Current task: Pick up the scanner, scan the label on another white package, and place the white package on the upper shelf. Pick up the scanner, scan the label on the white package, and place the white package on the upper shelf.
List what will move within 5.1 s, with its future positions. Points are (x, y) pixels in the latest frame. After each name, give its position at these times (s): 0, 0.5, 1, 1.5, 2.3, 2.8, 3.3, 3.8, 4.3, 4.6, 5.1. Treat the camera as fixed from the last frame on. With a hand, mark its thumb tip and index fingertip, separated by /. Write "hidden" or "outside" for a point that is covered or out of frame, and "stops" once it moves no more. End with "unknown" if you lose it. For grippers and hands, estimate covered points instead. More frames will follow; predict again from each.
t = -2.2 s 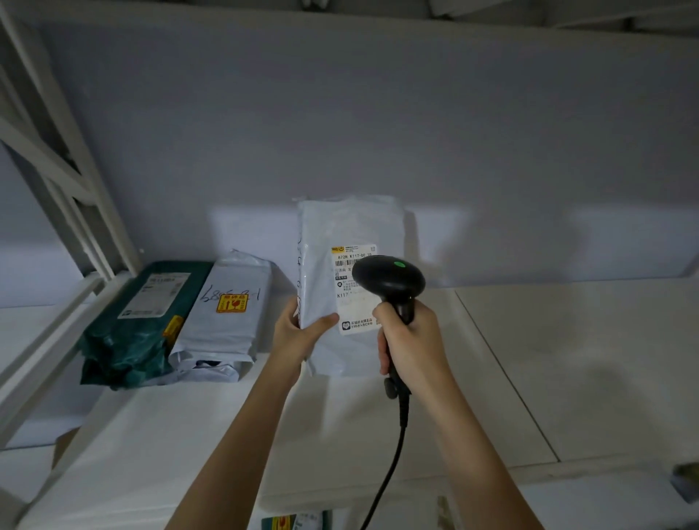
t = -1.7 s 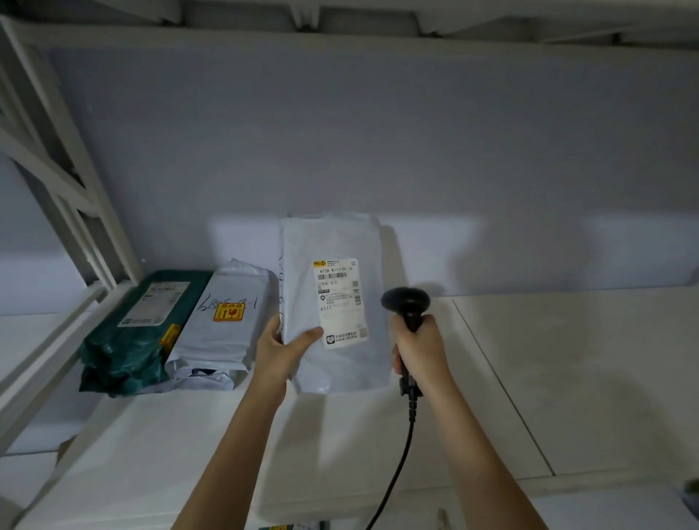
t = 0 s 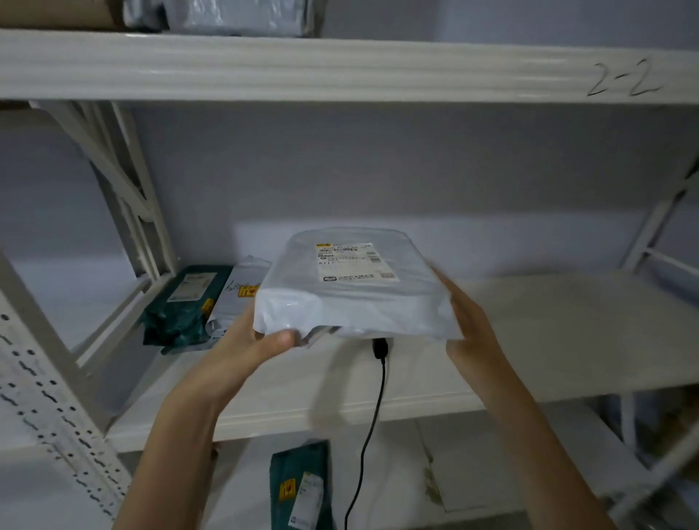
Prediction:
wide white package with shipping label: (355, 286) (403, 180) (472, 25) (434, 48) (427, 44) (447, 18) hidden hidden hidden hidden hidden
white package with handwriting and fragile stickers: (238, 297) (238, 297) (238, 297) (238, 297) (238, 297) (238, 297) (238, 297) (244, 289) (263, 259) (245, 253) (269, 294)

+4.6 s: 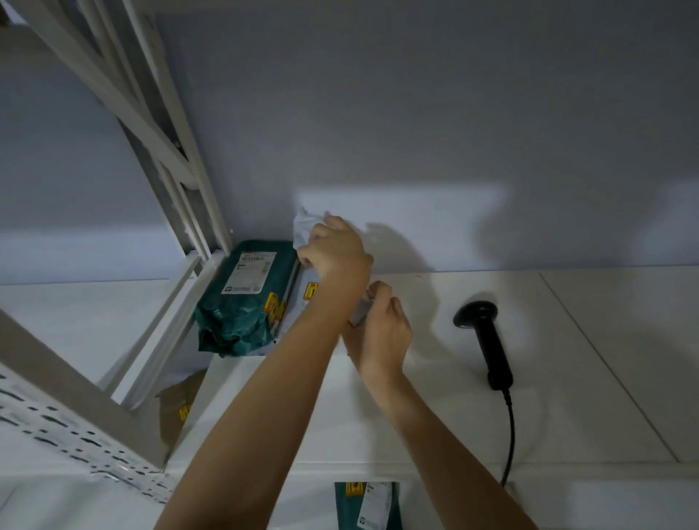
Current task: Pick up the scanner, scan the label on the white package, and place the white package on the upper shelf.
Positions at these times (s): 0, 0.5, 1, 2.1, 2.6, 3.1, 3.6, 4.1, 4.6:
black barcode scanner: (487, 339) (487, 339) (482, 329) (458, 333) (456, 335) (456, 342) (491, 334) (467, 344) (481, 369)
white package with handwriting and fragile stickers: (322, 246) (357, 308) (386, 334) (405, 312) (404, 310) (402, 314) (413, 319) (401, 332) (440, 339)
left hand: (363, 255)/(322, 217) (345, 291)/(321, 279) (365, 332)/(349, 303) (397, 313)/(376, 282) (396, 313)/(374, 281) (393, 317)/(370, 285) (399, 319)/(377, 290) (374, 315)/(351, 304) (398, 302)/(371, 315)
right hand: (336, 321)/(368, 294) (366, 342)/(394, 314) (468, 343)/(486, 346) (437, 352)/(445, 356) (437, 354)/(444, 357) (436, 363)/(447, 369) (467, 349)/(477, 349) (452, 334)/(460, 343) (503, 354)/(477, 307)

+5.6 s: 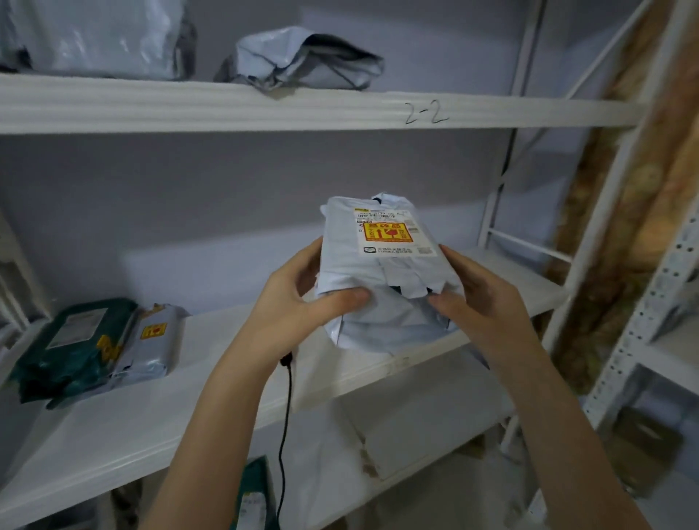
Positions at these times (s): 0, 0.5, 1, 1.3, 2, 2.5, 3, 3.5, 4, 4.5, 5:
white package with handwriting and fragile stickers: (384, 273) (608, 157) (535, 91) (467, 82) (442, 73) hidden hidden hidden hidden hidden hidden
narrow white package with fragile stickers: (147, 342) (147, 342) (147, 342) (147, 342) (147, 342) (147, 342) (147, 342) (147, 342) (151, 337) (172, 328) (214, 324)
left hand: (367, 297)/(350, 233) (587, 167)/(540, 118) (525, 79)/(489, 66) (456, 58)/(417, 53) (419, 62)/(401, 56) (261, 310)/(260, 314) (165, 370)/(140, 362) (168, 372)/(131, 369) (169, 359)/(126, 364) (156, 333)/(170, 344) (180, 320)/(171, 330)
right hand: (430, 293)/(436, 244) (657, 161)/(683, 111) (563, 74)/(564, 77) (486, 61)/(481, 78) (471, 74)/(466, 62) (326, 283)/(325, 287) (205, 365)/(208, 367) (167, 358)/(163, 360) (177, 353)/(171, 355) (199, 325)/(195, 330) (212, 316)/(209, 322)

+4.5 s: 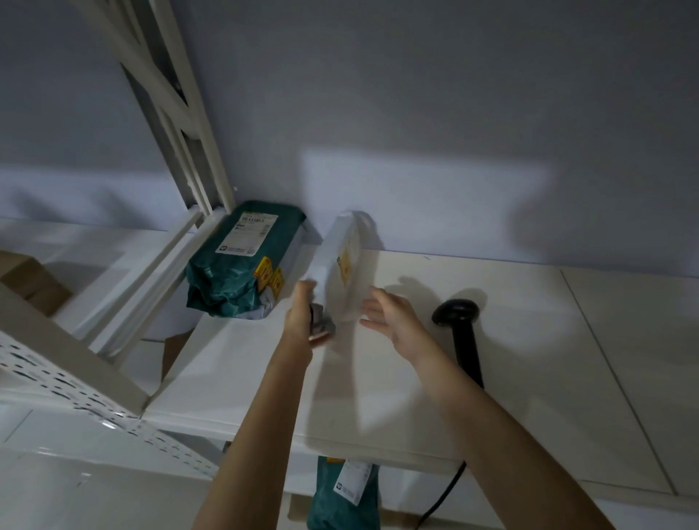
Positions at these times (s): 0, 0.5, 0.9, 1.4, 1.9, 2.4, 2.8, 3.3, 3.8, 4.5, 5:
black barcode scanner: (463, 334) (463, 334) (463, 334) (466, 339) (451, 296) (446, 296) (475, 307) (472, 337) (491, 355) stops
narrow white package with fragile stickers: (335, 273) (385, 287) (398, 306) (387, 304) (386, 290) (384, 291) (389, 291) (394, 310) (447, 312) outside hidden
left hand: (317, 285)/(329, 302) (349, 285)/(335, 284) (389, 316)/(383, 304) (384, 320)/(373, 305) (392, 311)/(376, 295) (389, 312)/(372, 295) (388, 311)/(371, 297) (384, 309)/(363, 310) (421, 302)/(413, 310) unknown
right hand: (368, 287)/(361, 292) (389, 289)/(382, 289) (433, 295)/(440, 283) (447, 332)/(450, 339) (433, 304)/(435, 334) (428, 306)/(428, 331) (459, 302)/(463, 315) (458, 320)/(462, 342) (517, 354)/(494, 302) unknown

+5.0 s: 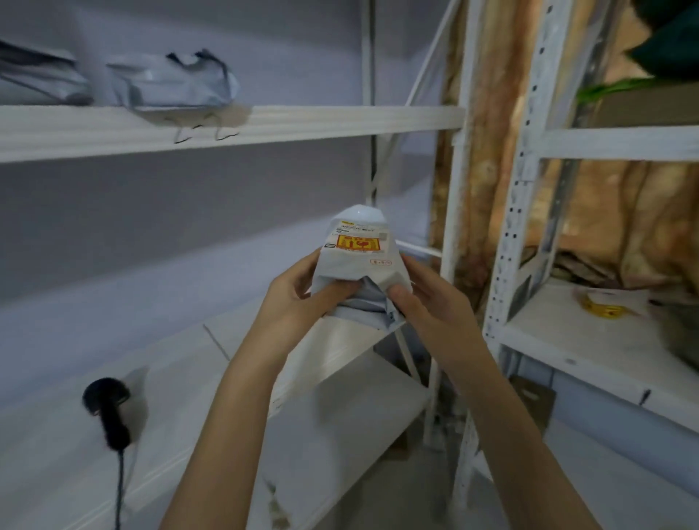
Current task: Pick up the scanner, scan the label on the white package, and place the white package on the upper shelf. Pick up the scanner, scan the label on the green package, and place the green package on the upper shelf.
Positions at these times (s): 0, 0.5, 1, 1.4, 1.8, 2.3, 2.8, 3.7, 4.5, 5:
narrow white package with fragile stickers: (360, 266) (408, 158) (318, 83) (292, 93) (273, 95) (278, 92) hidden hidden hidden hidden
left hand: (360, 279)/(356, 246) (425, 152)/(395, 125) (326, 55)/(310, 71) (291, 70)/(262, 55) (280, 76)/(256, 67) (211, 279)/(222, 273) (24, 483)/(44, 456) outside outside outside
right hand: (388, 283)/(386, 249) (458, 149)/(441, 124) (348, 71)/(331, 83) (313, 77)/(310, 88) (305, 80)/(298, 89) (238, 265)/(236, 269) (103, 423)/(95, 426) outside outside outside

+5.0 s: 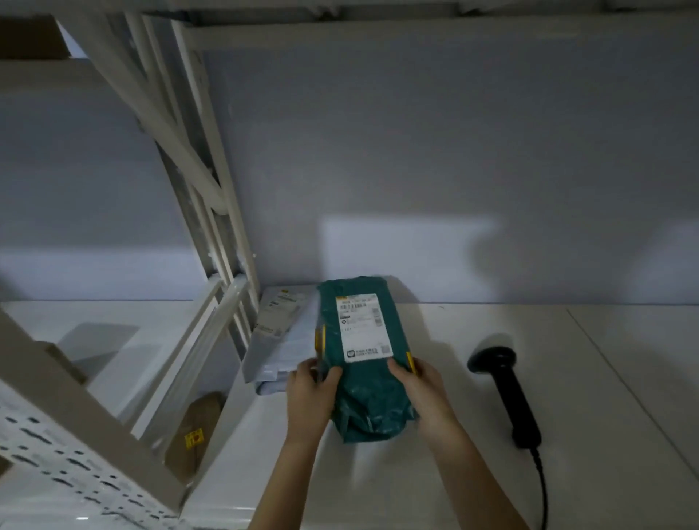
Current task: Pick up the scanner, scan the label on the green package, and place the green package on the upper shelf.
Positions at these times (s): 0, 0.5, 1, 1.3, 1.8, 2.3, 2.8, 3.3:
black barcode scanner: (507, 389) (507, 389) (507, 385) (510, 386) (518, 352) (502, 359) (496, 387) (486, 376)
green package: (365, 355) (439, 376) (429, 360) (428, 355) (435, 356) (424, 356) (399, 356) (422, 362)
left hand: (335, 368)/(328, 366) (441, 410)/(424, 392) (423, 403)/(410, 382) (424, 399)/(408, 376) (441, 402)/(419, 376) (430, 401)/(412, 378) (405, 393)/(383, 378) (416, 394)/(402, 382)
right hand: (383, 360)/(382, 358) (513, 383)/(499, 385) (501, 397)/(500, 398) (493, 391)/(493, 392) (498, 372)/(510, 380) (483, 380)/(494, 388) (482, 376)/(488, 390) (476, 389)/(481, 392)

